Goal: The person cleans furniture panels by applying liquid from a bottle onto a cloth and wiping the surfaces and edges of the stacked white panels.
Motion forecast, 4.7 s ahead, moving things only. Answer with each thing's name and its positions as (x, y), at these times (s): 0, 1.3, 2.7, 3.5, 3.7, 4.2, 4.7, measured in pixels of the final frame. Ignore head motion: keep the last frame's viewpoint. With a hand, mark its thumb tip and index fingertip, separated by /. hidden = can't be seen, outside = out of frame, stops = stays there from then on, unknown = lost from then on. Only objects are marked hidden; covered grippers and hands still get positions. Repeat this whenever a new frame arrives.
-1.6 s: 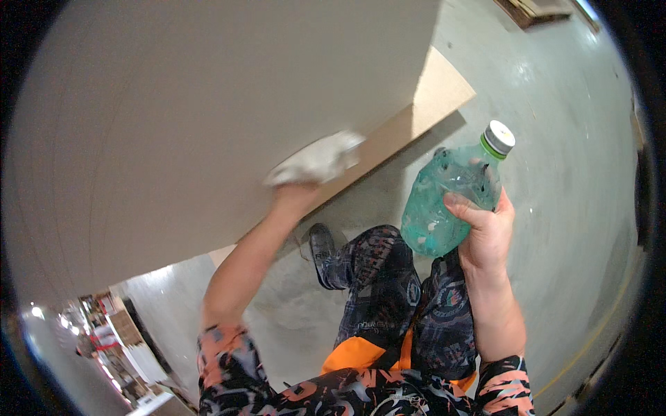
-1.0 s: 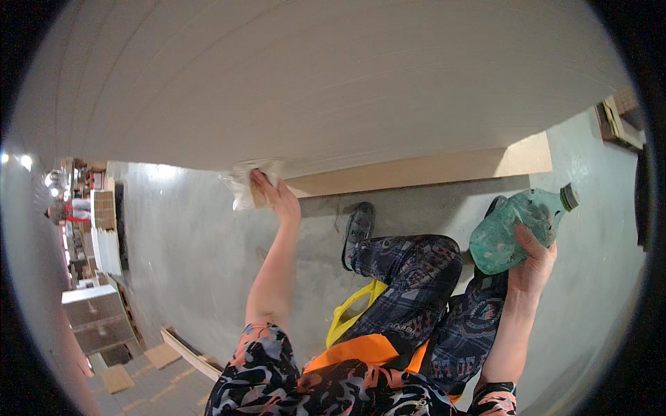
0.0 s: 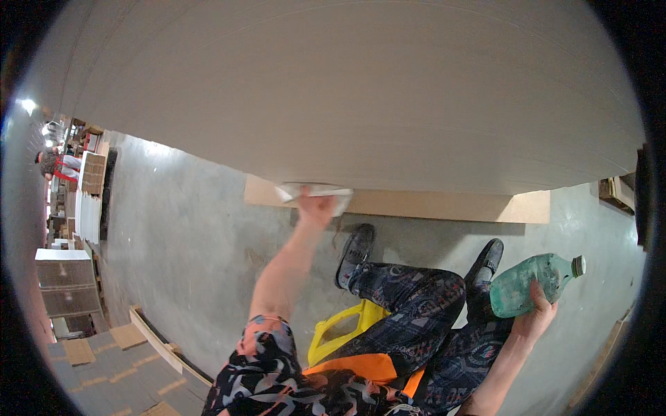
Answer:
white cloth: (315, 194) (337, 175) (425, 213) (436, 238) (439, 236) (442, 235) (447, 234)
green plastic bottle: (533, 284) (529, 289) (532, 281) (529, 277) stops
left hand: (307, 180)/(320, 174) (354, 175)/(344, 171) (401, 207)/(424, 196) (442, 223)/(442, 222) (444, 223)/(444, 222) (447, 225)/(447, 227) (449, 228)/(454, 217)
right hand: (535, 284)/(546, 270) (533, 289)/(548, 272) (534, 282)/(549, 268) (532, 278)/(545, 261) stops

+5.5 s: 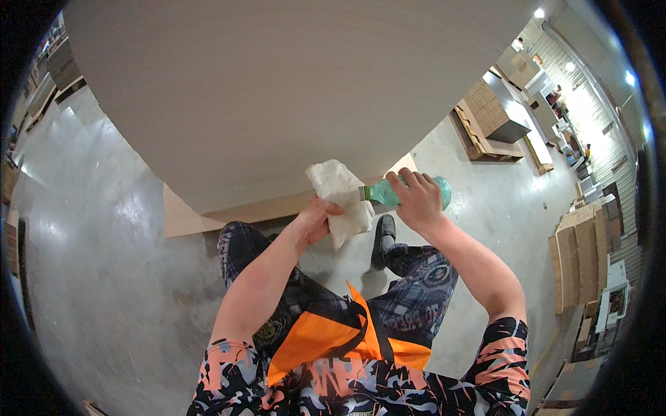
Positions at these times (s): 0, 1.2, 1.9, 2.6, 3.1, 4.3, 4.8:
white cloth: (341, 201) (352, 203) (166, 229) (171, 199) (181, 205) (193, 216) (257, 176)
green plastic bottle: (410, 192) (403, 169) (426, 228) (407, 225) (390, 222) (401, 223) (405, 223)
left hand: (344, 211)/(346, 191) (349, 213)/(358, 194) (188, 229)/(178, 219) (192, 197)/(169, 193) (194, 197)/(196, 192) (205, 207)/(206, 203) (259, 190)/(255, 173)
right hand: (403, 197)/(392, 175) (387, 174)/(375, 153) (432, 226)/(432, 207) (409, 227)/(416, 201) (394, 221)/(397, 197) (402, 224)/(407, 200) (408, 222)/(415, 198)

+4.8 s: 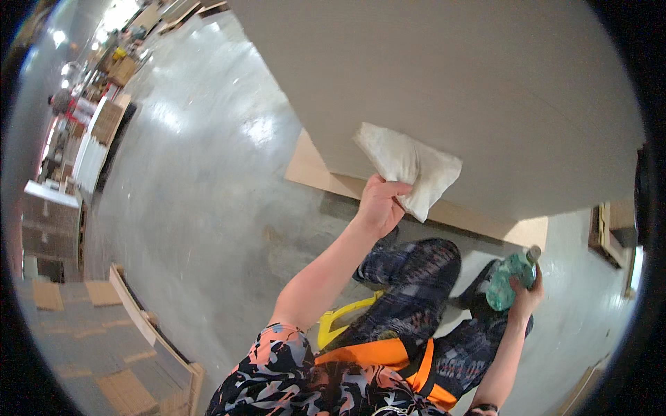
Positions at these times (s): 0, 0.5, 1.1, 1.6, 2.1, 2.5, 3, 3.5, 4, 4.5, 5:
white cloth: (410, 167) (459, 213) (479, 237) (474, 235) (475, 241) (477, 243) (469, 220) (273, 101) (294, 106) (298, 99) (328, 64)
green plastic bottle: (511, 280) (515, 285) (533, 248) (545, 244) (553, 236) (552, 237) (512, 284) (498, 283) (495, 283) (495, 281) (494, 287)
left hand: (407, 184)/(408, 163) (443, 214)/(456, 208) (477, 240)/(485, 230) (468, 240)/(479, 222) (468, 240)/(480, 224) (469, 241)/(482, 232) (451, 205)/(465, 198) (302, 111)/(281, 103) (317, 112)/(305, 109) (334, 109)/(311, 91) (350, 93)/(351, 75)
right hand: (514, 281)/(532, 261) (517, 286)/(533, 270) (539, 264)/(546, 233) (539, 251)/(539, 214) (536, 235)/(538, 201) (532, 233)/(537, 202) (514, 286)/(527, 262) (500, 284)/(512, 261) (497, 284)/(510, 262) (495, 284)/(508, 262) (495, 291)/(510, 270)

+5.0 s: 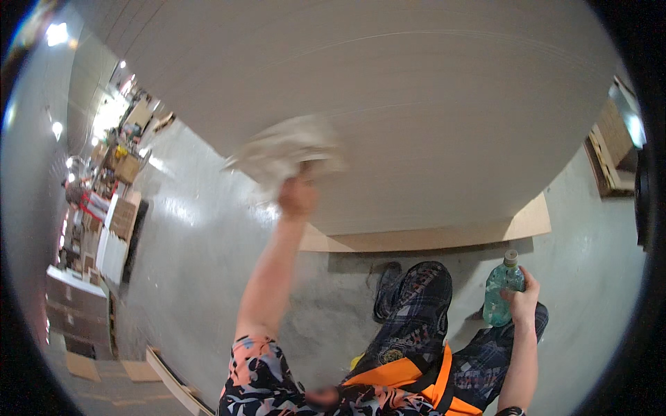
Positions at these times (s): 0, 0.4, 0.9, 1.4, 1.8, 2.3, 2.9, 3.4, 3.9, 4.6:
white cloth: (286, 152) (401, 140) (285, 158) (244, 163) (254, 147) (460, 98) (326, 161) (463, 230) (461, 256) (467, 253)
green plastic bottle: (503, 291) (511, 284) (514, 287) (510, 289) (503, 291) (508, 286) (530, 297) (523, 293) (513, 288) (513, 288)
left hand: (310, 170)/(307, 155) (402, 169)/(410, 146) (304, 165)/(305, 148) (263, 177)/(258, 161) (270, 165)/(267, 148) (466, 128)/(485, 115) (348, 175)/(341, 155) (448, 210)/(458, 209) (457, 242)/(461, 242) (470, 256)/(477, 246)
right hand: (504, 295)/(515, 269) (512, 286)/(523, 261) (515, 289)/(526, 264) (510, 291)/(519, 266) (506, 292)/(515, 272) (510, 286)/(521, 266) (529, 300)/(543, 280) (524, 296)/(539, 276) (512, 292)/(525, 272) (513, 290)/(525, 265)

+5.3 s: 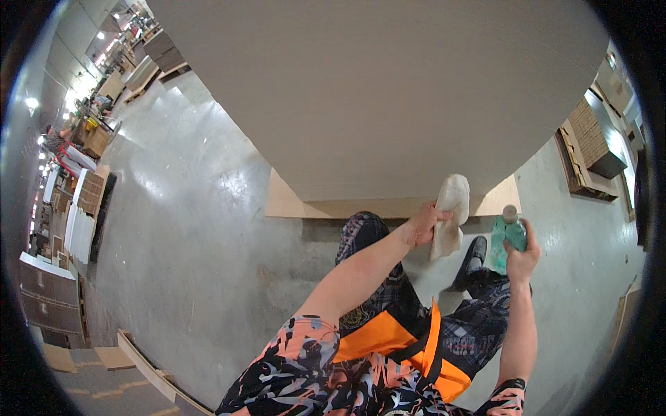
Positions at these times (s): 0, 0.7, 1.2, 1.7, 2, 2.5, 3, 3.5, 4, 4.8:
white cloth: (451, 215) (461, 210) (460, 209) (458, 217) (458, 217) (459, 215) (460, 214) (368, 182) (306, 201) (367, 202)
green plastic bottle: (508, 241) (502, 214) (494, 218) (507, 215) (516, 198) (521, 185) (520, 181) (493, 264) (486, 266) (481, 270)
left hand: (452, 212)/(455, 205) (454, 197)/(466, 202) (453, 194)/(468, 202) (449, 192)/(465, 200) (448, 192)/(464, 199) (450, 190)/(466, 198) (449, 188)/(466, 195) (336, 177)/(357, 169) (291, 186)/(295, 179) (349, 183)/(359, 178)
right hand: (509, 244)/(519, 220) (517, 226)/(512, 197) (511, 228)/(503, 201) (503, 215)/(500, 195) (501, 197)/(501, 182) (503, 184)/(503, 170) (499, 184)/(497, 167) (497, 262)/(501, 241) (490, 264)/(492, 246) (481, 274)/(490, 251)

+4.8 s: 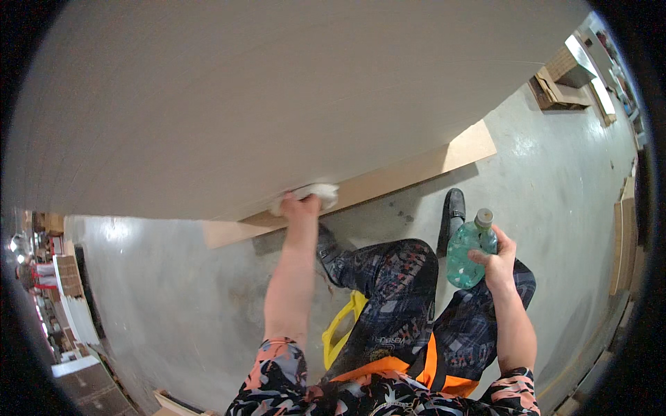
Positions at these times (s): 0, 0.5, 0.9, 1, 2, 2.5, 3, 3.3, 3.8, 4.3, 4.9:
white cloth: (309, 198) (401, 162) (260, 76) (355, 43) (442, 85) (470, 80) (369, 142) (423, 218) (407, 225) (409, 226) (419, 234)
green plastic bottle: (470, 253) (490, 258) (485, 253) (486, 251) (490, 249) (488, 248) (489, 246) (476, 240) (454, 236) (474, 240) (507, 224)
left hand: (280, 185)/(290, 172) (369, 156)/(378, 149) (280, 110)/(310, 84) (359, 97)/(384, 66) (422, 101)/(454, 84) (457, 96)/(471, 81) (367, 181)/(362, 155) (407, 194)/(417, 186) (394, 208)/(407, 203) (389, 206)/(408, 199) (400, 208)/(423, 205)
right hand: (471, 258)/(477, 225) (488, 264)/(501, 236) (485, 257)/(495, 233) (485, 255)/(494, 231) (494, 246)/(500, 226) (493, 247)/(498, 226) (494, 247)/(499, 224) (479, 248)/(485, 227) (460, 249)/(468, 223) (466, 238)/(474, 217) (489, 220)/(490, 205)

